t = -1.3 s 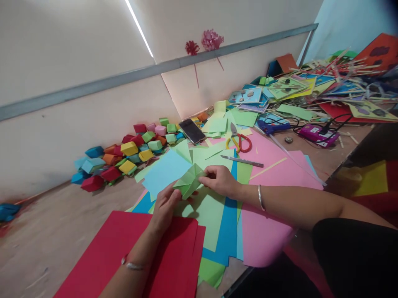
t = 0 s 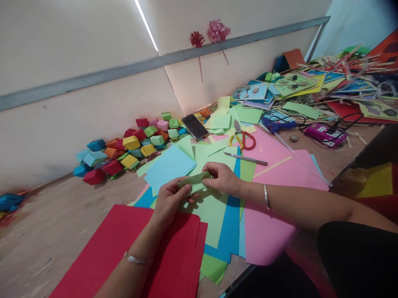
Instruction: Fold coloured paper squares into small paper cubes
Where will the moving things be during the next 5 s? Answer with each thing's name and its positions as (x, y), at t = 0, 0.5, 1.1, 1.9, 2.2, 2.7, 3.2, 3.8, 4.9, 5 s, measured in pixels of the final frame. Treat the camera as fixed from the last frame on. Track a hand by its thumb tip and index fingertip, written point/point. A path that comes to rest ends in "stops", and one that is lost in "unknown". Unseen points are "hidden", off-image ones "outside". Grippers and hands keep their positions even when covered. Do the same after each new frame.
light green folded paper square: (195, 181) (196, 183) (199, 182) (195, 178) (189, 174) (180, 182) (192, 189) (195, 185) stops
left hand: (195, 184)/(193, 181) (193, 187)/(188, 184) (193, 186)/(195, 180) (187, 182)/(193, 179) (185, 177)/(185, 164) (186, 181)/(188, 174) (194, 193)/(196, 189) (194, 187)/(200, 188) stops
right hand: (203, 181)/(203, 178) (205, 182)/(198, 179) (206, 179)/(201, 176) (201, 181)/(192, 175) (202, 177)/(188, 173) (198, 187)/(187, 185) (195, 189)/(198, 189) (197, 182)/(204, 185) (194, 185)/(198, 184) (196, 183)/(201, 188)

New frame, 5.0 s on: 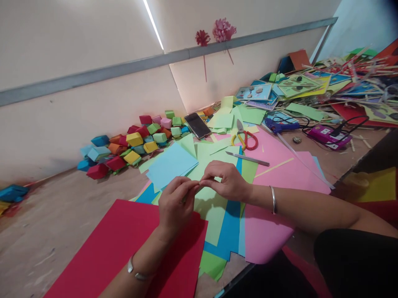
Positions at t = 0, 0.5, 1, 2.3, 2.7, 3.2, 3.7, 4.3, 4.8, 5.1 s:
light green folded paper square: (199, 185) (198, 179) (193, 184) (188, 182) (195, 185) (199, 178) (203, 180) (200, 178) (198, 178) (198, 183)
left hand: (197, 184)/(201, 185) (191, 178)/(192, 181) (191, 178)/(185, 175) (198, 180)/(198, 170) (201, 186)/(207, 182) (198, 183)/(201, 178) (203, 186)/(205, 182) (196, 184)/(200, 184) (200, 184)/(201, 188) (196, 181)/(199, 180)
right hand: (198, 181)/(203, 186) (203, 171)/(204, 175) (201, 182)/(203, 185) (192, 202)/(203, 197) (198, 184)/(193, 181) (201, 175)/(197, 175) (204, 172)/(202, 174) (198, 182)/(203, 179) (201, 180)/(206, 180) (201, 184)/(204, 185)

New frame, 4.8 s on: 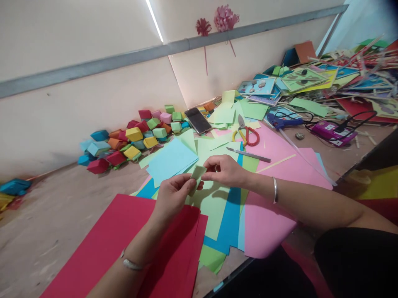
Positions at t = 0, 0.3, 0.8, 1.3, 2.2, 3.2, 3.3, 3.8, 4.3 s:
light green folded paper square: (198, 174) (199, 178) (196, 178) (194, 183) (199, 180) (194, 182) (195, 182) (192, 195) (193, 173)
left hand: (200, 180)/(202, 183) (196, 176)/(199, 175) (195, 177)/(190, 175) (201, 181)/(197, 184) (192, 173)/(190, 172) (173, 183)/(188, 178) (175, 183)/(189, 178) (177, 184)/(187, 182) (182, 166)/(183, 158)
right hand: (201, 176)/(206, 176) (201, 179)/(204, 181) (200, 182)/(207, 186) (198, 190)/(206, 194) (201, 180)/(207, 187) (204, 192)/(215, 185) (207, 190)/(211, 186) (204, 203)/(199, 190) (207, 169)/(209, 174)

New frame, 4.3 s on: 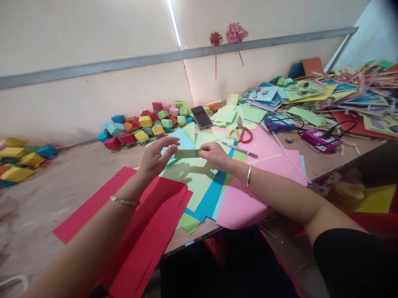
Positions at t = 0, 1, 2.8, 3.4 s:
left hand: (177, 146)/(180, 142) (182, 162)/(178, 149) (168, 147)/(169, 144) (170, 150)/(170, 134)

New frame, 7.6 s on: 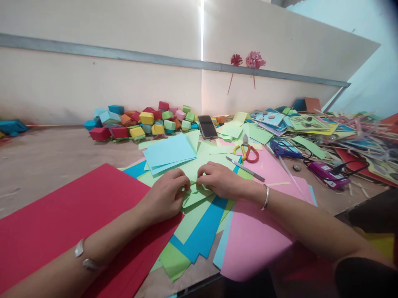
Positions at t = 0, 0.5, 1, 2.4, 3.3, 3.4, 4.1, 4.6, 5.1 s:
light green folded paper square: (195, 195) (201, 187) (202, 187) (197, 181) (197, 183) (199, 183) (189, 202) (193, 202) (197, 193)
left hand: (180, 190)/(188, 193) (169, 191)/(187, 193) (193, 200)/(177, 204) (191, 185)/(182, 182) (186, 188)/(186, 177) (188, 188)/(189, 178) (181, 180)/(185, 187) (188, 179)/(194, 181) (197, 189)/(193, 191)
right hand: (205, 182)/(198, 187) (226, 172)/(220, 181) (226, 178)/(220, 184) (210, 184)/(213, 182) (217, 185)/(221, 182) (215, 184)/(222, 182) (201, 184)/(196, 185) (200, 183)/(200, 191) (204, 189)/(204, 185)

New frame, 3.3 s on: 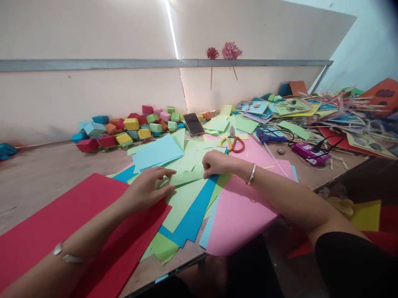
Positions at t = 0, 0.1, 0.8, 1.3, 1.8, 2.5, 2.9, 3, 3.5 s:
light green folded paper square: (185, 178) (188, 178) (177, 196) (180, 195) (185, 187) (186, 184) (191, 186) stops
left hand: (175, 185)/(175, 175) (176, 184)/(178, 174) (167, 177)/(172, 183) (172, 175)/(180, 176) (183, 183)/(181, 186) (182, 188)/(189, 192) (178, 194)/(184, 205) (176, 194)/(182, 207) (167, 201)/(168, 214)
right hand: (205, 178)/(209, 175) (204, 177)/(210, 174) (187, 178)/(183, 180) (186, 178)/(187, 185) (192, 183)/(192, 179) (196, 182)/(202, 186) (209, 187)/(214, 196) (210, 186)/(214, 195) (216, 184)/(219, 186)

